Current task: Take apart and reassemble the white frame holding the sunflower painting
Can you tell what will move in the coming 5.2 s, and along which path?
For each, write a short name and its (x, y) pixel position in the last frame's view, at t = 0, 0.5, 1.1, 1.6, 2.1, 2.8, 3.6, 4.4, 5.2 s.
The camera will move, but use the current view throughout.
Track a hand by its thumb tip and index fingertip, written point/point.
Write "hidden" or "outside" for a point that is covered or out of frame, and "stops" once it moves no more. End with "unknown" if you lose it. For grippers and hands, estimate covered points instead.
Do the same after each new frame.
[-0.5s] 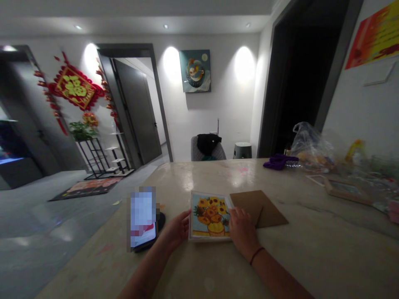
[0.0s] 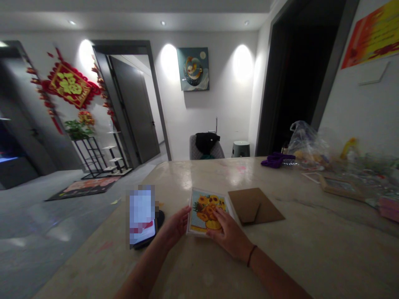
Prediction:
white picture frame: (211, 213) (210, 214) (210, 215) (211, 217) (213, 218) stops
sunflower painting print: (209, 212) (211, 211) (217, 207) (213, 211) (222, 199) (205, 210) (203, 203) (213, 192) (217, 215)
left hand: (193, 209)/(198, 209) (202, 216)/(201, 205) (195, 208)/(197, 209) (191, 205)/(198, 209) (192, 216)/(189, 210) (198, 216)/(199, 208) (199, 209)/(198, 209) (199, 210)/(197, 214) (194, 221)/(191, 214)
right hand: (208, 231)/(213, 211) (208, 234)/(212, 210) (219, 212)/(219, 216) (214, 221)/(216, 219) (229, 203)/(229, 204) (220, 216)/(219, 205) (227, 220)/(216, 204) (222, 210)/(221, 207) (233, 203)/(231, 201)

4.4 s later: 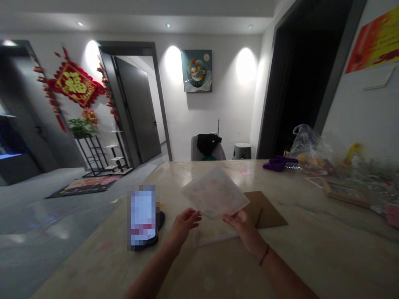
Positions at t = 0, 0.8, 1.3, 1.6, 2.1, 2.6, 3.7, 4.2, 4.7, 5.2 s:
white picture frame: (216, 223) (216, 223) (216, 225) (216, 225) (216, 224) (209, 217) (208, 217) (218, 224) (216, 226) (212, 225)
sunflower painting print: (214, 194) (218, 217) (216, 220) (216, 221) (215, 223) (209, 216) (208, 216) (214, 230) hidden hidden
brown backing board with stand: (258, 209) (258, 209) (258, 209) (258, 209) (258, 209) (257, 209) (257, 209) (223, 208) (213, 224) (211, 222)
left hand: (200, 212)/(198, 216) (194, 222)/(192, 216) (193, 221)/(195, 220) (193, 223)/(194, 219) (196, 224)/(197, 214) (197, 225)/(191, 213) (196, 224)/(189, 213) (197, 220)/(195, 214) (195, 221)/(194, 216) (199, 222)/(197, 213)
right hand: (224, 212)/(223, 210) (235, 205)/(233, 203) (233, 213)/(230, 203) (232, 216)/(232, 204) (227, 222)/(227, 211) (250, 213)/(258, 208) (255, 209)/(257, 203) (237, 219)/(232, 212) (228, 234)/(220, 229) (227, 236)/(219, 231)

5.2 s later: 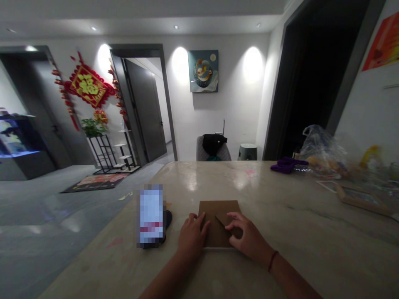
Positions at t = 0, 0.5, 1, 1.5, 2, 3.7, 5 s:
white picture frame: (220, 226) (228, 229) (228, 229) (226, 229) (226, 213) (235, 206) (225, 208)
sunflower painting print: hidden hidden hidden hidden hidden (235, 206) (225, 207)
brown backing board with stand: (220, 223) (228, 227) (228, 228) (226, 227) (226, 212) (235, 202) hidden
left hand: (206, 222)/(204, 213) (211, 224)/(207, 214) (211, 226)/(208, 213) (209, 248)/(206, 228) (204, 231)/(204, 223) (225, 236)/(227, 241) (204, 219)/(201, 212)
right hand: (234, 238)/(227, 232) (232, 220)/(235, 206) (229, 225)/(233, 208) (244, 219)/(248, 215) (245, 218)/(247, 226) (241, 210)/(241, 213) (243, 216)/(246, 217)

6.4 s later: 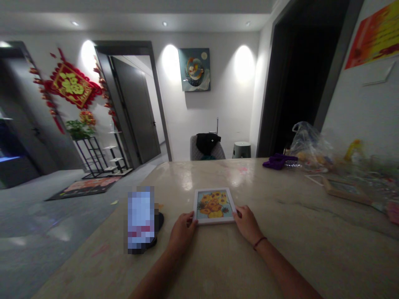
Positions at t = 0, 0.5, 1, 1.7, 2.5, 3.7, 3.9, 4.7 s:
white picture frame: (214, 206) (215, 206) (215, 206) (213, 204) (212, 198) (219, 215) stops
brown backing board with stand: hidden hidden hidden hidden (214, 197) (219, 212) stops
right hand: (234, 212)/(232, 211) (252, 193)/(249, 219) (243, 198)/(245, 222) (231, 210)/(232, 204) (227, 212)/(225, 207) (226, 214)/(238, 194) (227, 214)/(238, 195) (228, 212)/(232, 201)

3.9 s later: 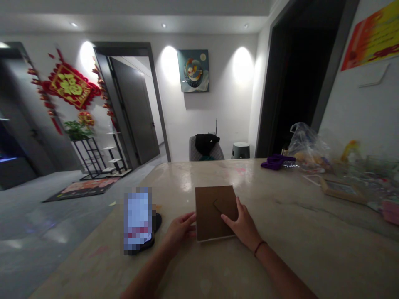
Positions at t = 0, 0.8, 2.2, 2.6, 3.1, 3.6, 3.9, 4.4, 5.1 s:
white picture frame: (217, 215) (216, 216) (209, 217) (201, 216) (204, 215) (211, 219) stops
sunflower painting print: hidden hidden (209, 215) (201, 214) (204, 214) (212, 217) (212, 216) (212, 213) (233, 192)
brown backing board with stand: (217, 213) (217, 212) (246, 187) (246, 194) (250, 214) (257, 215) stops
left hand: (199, 215)/(202, 212) (200, 217)/(201, 213) (186, 220)/(187, 211) (179, 217)/(179, 209) (184, 213)/(188, 212) (194, 218)/(198, 215) (196, 220)/(199, 213) (201, 222)/(200, 215) (194, 220)/(189, 212)
right hand: (224, 215)/(236, 196) (225, 213)/(230, 202) (257, 193)/(262, 191) (254, 198)/(260, 190) (243, 210)/(244, 201) (211, 234)/(216, 213) (210, 238)/(214, 214) (213, 227)/(212, 215) (243, 198)/(236, 200)

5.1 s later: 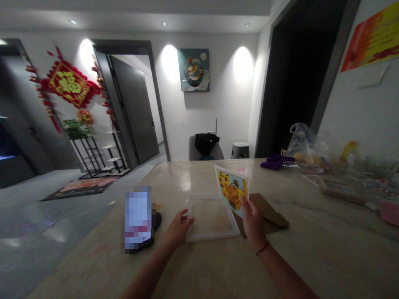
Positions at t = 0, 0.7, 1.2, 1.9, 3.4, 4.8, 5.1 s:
white picture frame: (211, 218) (210, 221) (210, 221) (210, 221) (209, 221) (218, 224) (218, 223)
sunflower painting print: (233, 191) (210, 215) (205, 207) (217, 208) (208, 216) (204, 224) (201, 223)
brown backing board with stand: (259, 214) (259, 214) (259, 214) (259, 214) (259, 214) (227, 220) (223, 219)
left hand: (194, 219)/(189, 211) (194, 208)/(199, 206) (193, 210)/(192, 202) (199, 213)/(205, 213) (189, 221)/(188, 216) (199, 224)/(198, 225) (200, 224)/(200, 227)
right hand: (243, 197)/(236, 200) (223, 221)/(211, 213) (234, 209)/(228, 197) (225, 211)/(223, 206) (231, 219)/(227, 218) (229, 216)/(222, 210) (225, 216)/(218, 210)

